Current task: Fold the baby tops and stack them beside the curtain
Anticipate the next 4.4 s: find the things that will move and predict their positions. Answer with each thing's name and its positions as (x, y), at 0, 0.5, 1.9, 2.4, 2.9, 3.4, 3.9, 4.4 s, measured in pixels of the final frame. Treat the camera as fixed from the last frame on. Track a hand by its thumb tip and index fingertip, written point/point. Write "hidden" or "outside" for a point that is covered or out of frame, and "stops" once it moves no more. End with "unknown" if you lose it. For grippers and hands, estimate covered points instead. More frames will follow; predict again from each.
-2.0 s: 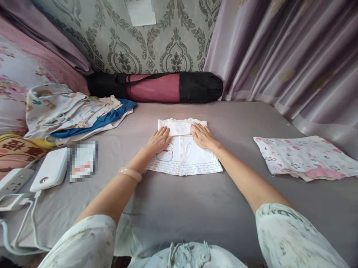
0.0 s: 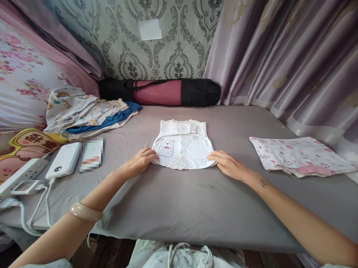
white baby top: (183, 144) (183, 140) (184, 131) stops
left hand: (150, 159)/(161, 159) (155, 146)/(162, 143) (162, 121)/(160, 123) (162, 127)/(164, 124) (173, 123)/(174, 120) (182, 127)/(180, 123) (184, 127)/(182, 123) (180, 126)/(174, 122)
right hand: (218, 162)/(205, 160) (212, 148)/(201, 146) (208, 121)/(207, 126) (209, 127)/(205, 121) (198, 123)/(196, 117) (184, 129)/(183, 123) (187, 128)/(186, 122) (191, 126)/(193, 121)

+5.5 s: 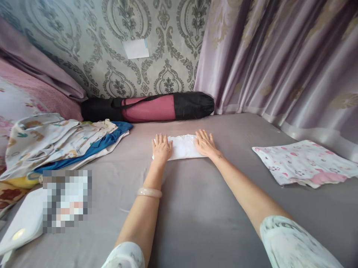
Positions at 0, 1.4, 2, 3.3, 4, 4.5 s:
left hand: (171, 142)/(165, 137) (158, 146)/(162, 140) (152, 145)/(155, 138) (148, 142)/(150, 136) (180, 145)/(180, 140) (180, 145)/(177, 140)
right hand: (196, 140)/(197, 133) (177, 144)/(178, 138) (170, 145)/(172, 138) (154, 146)/(154, 139) (183, 146)/(181, 139) (187, 144)/(186, 137)

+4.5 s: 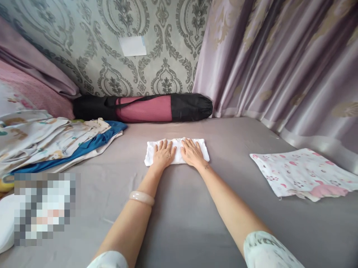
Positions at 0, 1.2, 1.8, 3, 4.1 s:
white baby top: (177, 152) (177, 152) (177, 152) (179, 175) (179, 172)
left hand: (175, 149)/(172, 143) (159, 146)/(158, 144) (157, 147)/(158, 144) (139, 194)/(154, 186) (172, 168)/(168, 158)
right hand: (182, 149)/(182, 141) (192, 144)/(195, 141) (196, 145)/(196, 143) (218, 183)/(203, 182) (179, 168)/(178, 157)

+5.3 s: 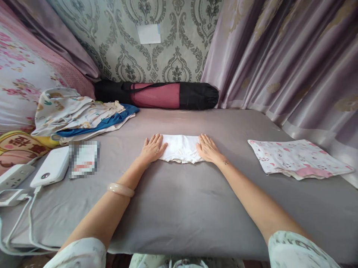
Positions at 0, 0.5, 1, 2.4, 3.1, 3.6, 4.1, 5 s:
left hand: (166, 144)/(162, 136) (164, 147)/(162, 139) (162, 147)/(161, 139) (148, 141)/(152, 136) (146, 138)/(149, 134) (160, 145)/(162, 138) (169, 149)/(169, 140) (180, 145)/(180, 139)
right hand: (198, 144)/(200, 137) (192, 143)/(196, 136) (183, 144)/(187, 136) (164, 143)/(168, 136) (151, 142)/(156, 135) (164, 144)/(165, 136) (174, 142)/(178, 135) (183, 144)/(184, 137)

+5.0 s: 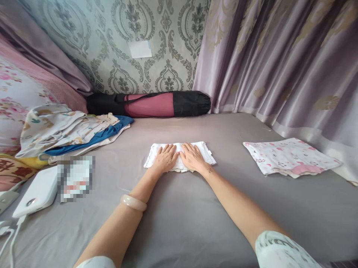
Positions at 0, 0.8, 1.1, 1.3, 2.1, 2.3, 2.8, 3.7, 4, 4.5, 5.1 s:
white baby top: (180, 156) (180, 156) (179, 156) (180, 156) (180, 156) (180, 156) (179, 157) (177, 159) (181, 159) (206, 149) (279, 148)
left hand: (178, 154)/(177, 147) (171, 149)/(166, 143) (168, 150)/(163, 145) (174, 152)/(171, 144) (171, 150)/(168, 145) (169, 150)/(169, 145) (157, 151)/(151, 156) unknown
right hand: (181, 152)/(182, 145) (192, 147)/(196, 140) (193, 147)/(198, 142) (185, 148)/(188, 140) (172, 157)/(172, 147) (177, 153)/(175, 143) (205, 149)/(209, 153) (204, 153)/(204, 151) (207, 156)/(205, 155) (234, 145)/(234, 147) (316, 140)/(313, 140)

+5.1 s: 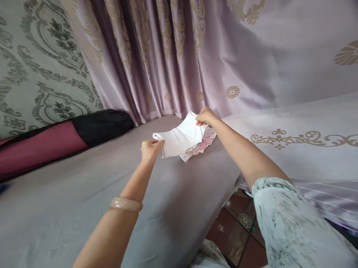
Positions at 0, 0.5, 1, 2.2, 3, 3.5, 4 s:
white baby top: (180, 138) (194, 134) (195, 136) (194, 139) (195, 136) (195, 136) hidden
left hand: (164, 140)/(161, 144) (182, 137)/(180, 141) (183, 141)/(180, 145) (190, 144)/(185, 139) (138, 167)/(133, 160) (128, 170)/(124, 164) (125, 171)/(122, 165)
right hand: (198, 122)/(197, 123) (208, 116)/(208, 116) (210, 122)/(209, 122) (196, 128)/(197, 126) (182, 137)/(181, 133) (179, 147)/(173, 140) unknown

